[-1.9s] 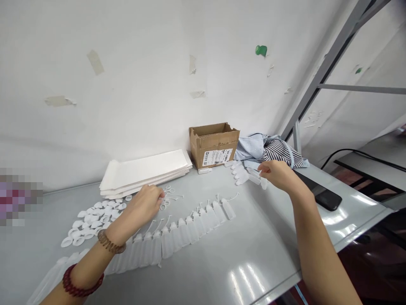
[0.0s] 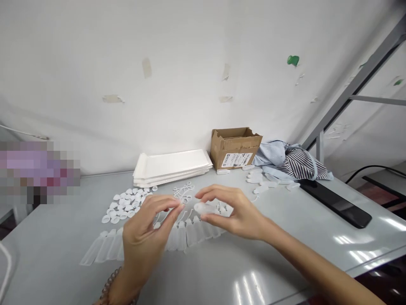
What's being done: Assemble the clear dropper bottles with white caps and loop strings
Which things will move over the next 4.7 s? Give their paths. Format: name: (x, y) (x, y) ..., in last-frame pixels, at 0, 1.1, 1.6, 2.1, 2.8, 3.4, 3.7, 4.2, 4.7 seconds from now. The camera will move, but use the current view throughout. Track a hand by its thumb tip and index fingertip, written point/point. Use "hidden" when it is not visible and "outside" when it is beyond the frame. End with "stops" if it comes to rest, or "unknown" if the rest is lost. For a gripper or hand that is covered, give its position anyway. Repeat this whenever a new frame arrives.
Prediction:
clear dropper bottle: (206, 208) (203, 229) (204, 233) (210, 218) (207, 215) (204, 217) (203, 215) (204, 213) (198, 234)
white loop string: (183, 206) (194, 221) (191, 212) (195, 215) (193, 215) (193, 218) (190, 219) (190, 207) (193, 217)
left hand: (178, 208)/(181, 207) (191, 221)/(199, 219) (191, 216)/(191, 202) (194, 219)/(193, 207) (189, 215)/(195, 214) (194, 219)/(196, 216) (194, 219)/(196, 216) (195, 221)/(184, 191) (195, 240)/(203, 215)
right hand: (202, 221)/(200, 208) (204, 234)/(194, 227) (206, 238)/(196, 231) (209, 232)/(203, 216) (204, 225)/(200, 215) (201, 224)/(196, 216) (202, 221)/(195, 213) (204, 215)/(194, 205) (197, 228)/(189, 223)

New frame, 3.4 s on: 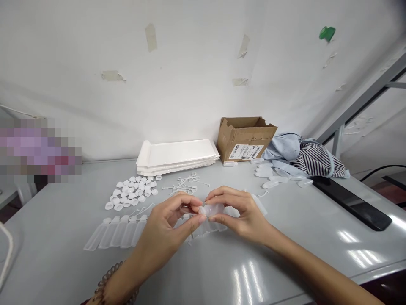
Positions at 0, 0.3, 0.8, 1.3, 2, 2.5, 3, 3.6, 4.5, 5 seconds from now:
clear dropper bottle: (213, 210) (211, 209) (212, 206) (206, 228) (150, 300) (152, 293) (154, 286) stops
clear dropper bottle: hidden hidden hidden hidden hidden hidden hidden hidden (273, 175) (264, 175)
white loop string: (200, 211) (197, 212) (197, 199) (201, 210) (158, 252) (159, 250) stops
white loop string: hidden hidden hidden hidden hidden hidden hidden (185, 191) (171, 174) (170, 172)
left hand: (202, 212)/(204, 209) (202, 212)/(204, 209) (203, 214)/(191, 182) (202, 233)/(212, 209) outside/(157, 272) unknown
right hand: (210, 218)/(204, 208) (210, 214)/(203, 205) (213, 208)/(202, 197) (206, 223)/(197, 216) (228, 177)/(227, 174) (278, 150)/(279, 148) (276, 159)/(275, 157) (284, 172)/(276, 172) (270, 179)/(267, 177) (253, 174)/(251, 171)

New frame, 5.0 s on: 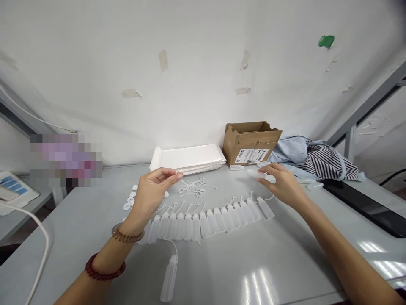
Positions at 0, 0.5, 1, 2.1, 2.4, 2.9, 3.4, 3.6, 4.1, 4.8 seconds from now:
clear dropper bottle: (270, 178) (266, 181) (195, 195) (197, 185) (211, 199) (210, 205) (211, 206) (211, 208) (208, 211) (214, 213)
white loop string: (180, 175) (184, 181) (184, 178) (179, 193) (181, 201) (190, 213) (199, 208) (200, 209) (204, 210) (227, 188)
left hand: (183, 174)/(179, 175) (186, 175)/(181, 179) (179, 169)/(177, 173) (186, 180)/(183, 181) (189, 186)/(194, 196) (199, 196)/(204, 205) (202, 196)/(202, 200) (203, 199)/(204, 202) (212, 212)/(209, 206) (220, 228)/(217, 195)
right hand: (259, 177)/(258, 174) (251, 178)/(252, 176) (200, 207)/(196, 199) (201, 191)/(200, 188) (214, 205)/(211, 199) (214, 212)/(210, 203) (212, 214)/(210, 205) (212, 215)/(209, 207) (216, 217)/(203, 199) (217, 208)/(204, 206)

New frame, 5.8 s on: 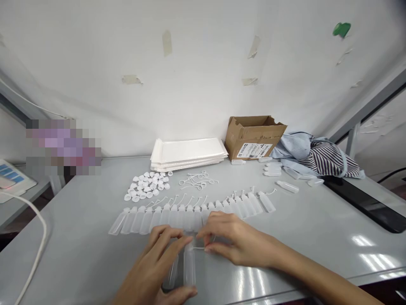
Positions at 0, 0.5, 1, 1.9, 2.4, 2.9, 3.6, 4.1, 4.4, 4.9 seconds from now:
clear dropper bottle: (190, 266) (184, 266) (183, 265) (182, 265) (186, 264) stops
clear dropper bottle: hidden hidden hidden hidden hidden hidden (287, 174) (225, 197) (218, 204) (218, 209)
white loop string: (199, 248) (190, 247) (190, 242) (197, 240) (202, 239) stops
white loop string: hidden hidden hidden hidden hidden (179, 186) (178, 174) (204, 196) (217, 197) (221, 210)
left hand: (185, 276)/(192, 241) (180, 280)/(188, 245) (178, 279)/(185, 241) (177, 277)/(180, 252) (187, 243)/(182, 223) (181, 183)/(182, 188) (177, 176)/(179, 179) (199, 194)/(201, 198) (204, 195)/(205, 195) (208, 199)/(211, 204)
right hand: (206, 248)/(196, 242) (200, 244)/(193, 247) (198, 242)/(193, 245) (196, 245)/(194, 247) (228, 201)/(218, 202) (288, 176)/(282, 175) (282, 178)/(285, 178) (223, 200)/(220, 192) (217, 208)/(213, 203) (216, 213)/(212, 204)

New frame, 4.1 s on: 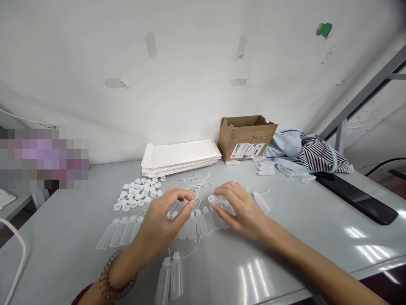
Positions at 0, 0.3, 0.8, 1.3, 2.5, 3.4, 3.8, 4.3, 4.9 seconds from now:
clear dropper bottle: (218, 201) (211, 209) (211, 214) (212, 216) (200, 254) (187, 274) (188, 275) stops
white loop string: (196, 202) (210, 202) (215, 215) (225, 220) (221, 226) hidden hidden (205, 251) (205, 251)
left hand: (190, 200)/(193, 204) (196, 202)/(197, 201) (200, 205)/(203, 211) (202, 207)/(205, 214) (195, 262)/(204, 234) (182, 283)/(189, 251) (184, 290)/(191, 252) (192, 193)/(195, 197) (192, 186)/(192, 194)
right hand: (216, 205)/(212, 196) (210, 213)/(206, 208) (209, 219)/(204, 210) (210, 222)/(206, 211) (202, 240)/(203, 239) (197, 250)/(195, 251) (198, 252)/(198, 254) (246, 167)/(242, 167) (272, 174)/(264, 172)

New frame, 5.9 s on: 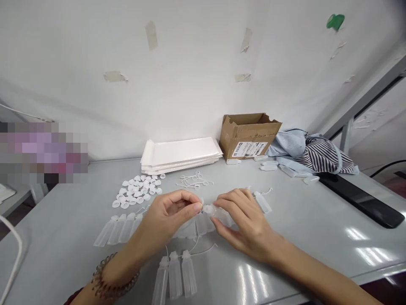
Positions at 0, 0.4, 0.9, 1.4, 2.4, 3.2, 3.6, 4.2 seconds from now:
clear dropper bottle: (214, 211) (215, 214) (210, 212) (215, 215) (204, 265) (201, 272) (199, 270) (198, 269)
white loop string: (199, 214) (207, 238) (206, 239) (229, 196) (208, 244) hidden hidden (209, 242)
left hand: (202, 204)/(201, 207) (207, 210)/(204, 217) (210, 212)/(209, 211) (213, 228)/(212, 197) (202, 273)/(200, 243) (197, 277)/(199, 249) (196, 277)/(197, 247) (185, 235)/(187, 223)
right hand: (217, 215)/(213, 208) (217, 214)/(212, 210) (215, 218)/(209, 205) (218, 211)/(210, 203) (209, 246)/(203, 243) (209, 244)/(211, 252) (206, 249)/(206, 249) (235, 185)/(231, 187)

